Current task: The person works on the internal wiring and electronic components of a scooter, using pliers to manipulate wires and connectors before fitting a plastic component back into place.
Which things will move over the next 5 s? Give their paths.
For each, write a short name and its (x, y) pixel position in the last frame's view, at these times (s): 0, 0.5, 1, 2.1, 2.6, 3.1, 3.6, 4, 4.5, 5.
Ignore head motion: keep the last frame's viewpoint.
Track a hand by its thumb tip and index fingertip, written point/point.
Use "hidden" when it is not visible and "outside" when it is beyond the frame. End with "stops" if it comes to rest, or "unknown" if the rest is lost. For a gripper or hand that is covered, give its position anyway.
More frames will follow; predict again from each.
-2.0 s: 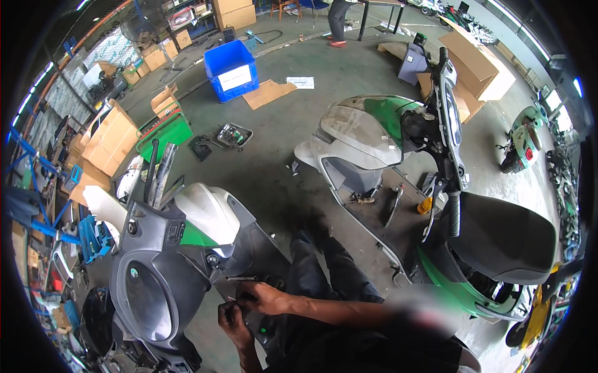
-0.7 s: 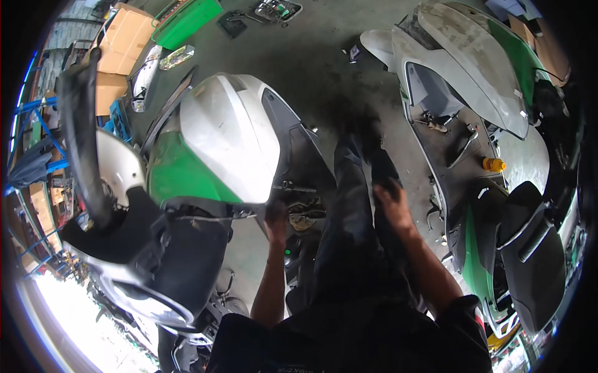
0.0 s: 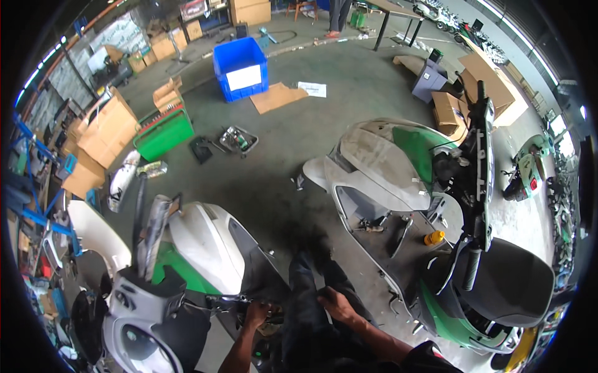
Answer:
roll of black electrical tape: (264, 309) (287, 317) (287, 319) (279, 324) (278, 326) (287, 315) (297, 324) (290, 328) (276, 322) (278, 330)
left hand: (272, 304)/(268, 303) (285, 322)/(282, 313) (291, 333)/(280, 320) (273, 330)/(265, 317) (264, 327)/(266, 315) (257, 334)/(263, 331) (293, 339)/(280, 318) (285, 339)/(279, 322) (265, 334)/(269, 318) (260, 334)/(274, 319)
right hand: (319, 300)/(320, 292) (292, 317)/(291, 307) (288, 315)/(285, 310) (285, 332)/(281, 318) (282, 339)/(285, 325) (302, 317)/(292, 310) (314, 310)/(296, 326) (307, 316)/(289, 329) (297, 328)/(293, 317) (289, 347)/(293, 326)

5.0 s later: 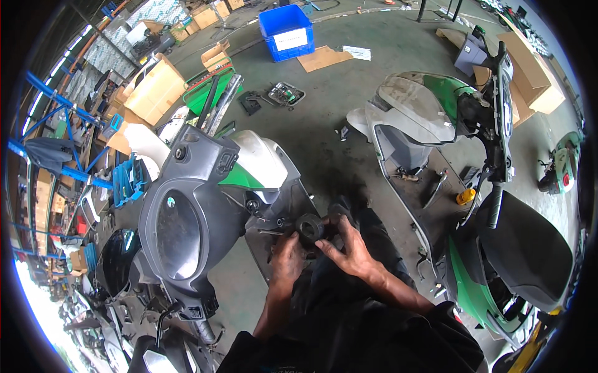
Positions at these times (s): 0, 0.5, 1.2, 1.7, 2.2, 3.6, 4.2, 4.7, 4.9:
roll of black electrical tape: (310, 228) (314, 228) (316, 234) (316, 239) (316, 240) (325, 243) (331, 251) (329, 234) (324, 237)
thin black scooter cable: hidden hidden hidden hidden hidden (251, 223) (252, 217) (261, 231) (260, 229)
left hand: (292, 232)/(308, 222) (298, 234)/(299, 221) (305, 238)/(308, 225) (305, 244)/(309, 231) (303, 246)/(307, 234) (277, 227)/(271, 223) (270, 217)/(258, 219) (284, 237)/(282, 235) (283, 248)/(281, 246)
right hand: (318, 244)/(325, 222) (329, 237)/(334, 220) (335, 233)/(337, 223) (335, 234)/(340, 225) (332, 233)/(335, 227) (330, 234)/(329, 231) (331, 242)/(326, 241) (337, 239)/(330, 229) (331, 236)/(325, 231)

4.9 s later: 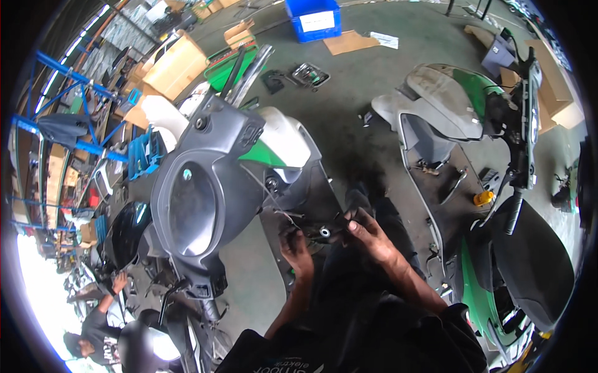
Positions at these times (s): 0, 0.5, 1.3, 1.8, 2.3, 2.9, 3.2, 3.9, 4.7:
roll of black electrical tape: (343, 225) (316, 234) (307, 232) (300, 232) (300, 230) (299, 228) (296, 229) (293, 232) (290, 229)
thin black scooter cable: (278, 211) (273, 219) (272, 221) (268, 222) (266, 222) (269, 219) (267, 218) (268, 217) (267, 207)
left hand: (299, 232)/(297, 230) (280, 239)/(286, 237) (285, 241)/(287, 237) (282, 238)/(286, 240) (276, 242)/(280, 242) (280, 239)/(284, 241) (277, 239)/(281, 237) (281, 239)/(285, 237) (278, 241)/(275, 236)
right hand: (350, 224)/(344, 219) (307, 234)/(310, 226) (300, 232)/(300, 221) (297, 233)/(296, 221) (296, 235)/(294, 222) (296, 232)/(294, 221) (294, 232)/(293, 225) (289, 235)/(289, 228) (286, 232)/(286, 227)

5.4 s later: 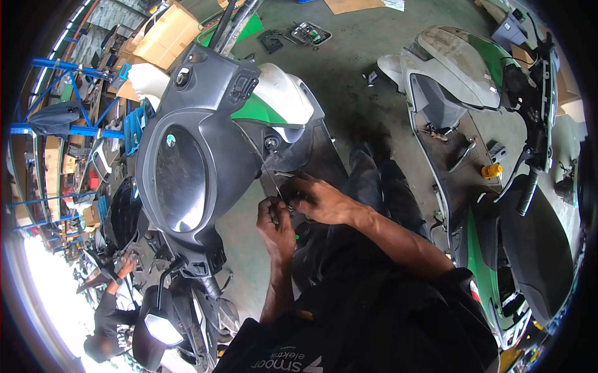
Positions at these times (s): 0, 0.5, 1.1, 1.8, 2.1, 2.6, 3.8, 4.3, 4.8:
roll of black electrical tape: (292, 192) (292, 197) (294, 205) (269, 211) (268, 211) (266, 207) (261, 197) (270, 193) (278, 192)
left hand: (280, 202)/(282, 202) (277, 206)/(280, 205) (288, 211)/(285, 205) (279, 219)/(278, 212) (266, 221)/(276, 209) (245, 213)/(284, 202) (271, 210)/(282, 198) (270, 208)/(279, 205) (272, 207)/(270, 204)
right hand: (294, 201)/(290, 189) (299, 209)/(295, 193) (286, 216)/(292, 192) (293, 201)/(292, 191) (292, 203)/(289, 191) (283, 195)/(276, 197) (285, 205)/(277, 185) (285, 206)/(276, 192) (284, 204)/(281, 193)

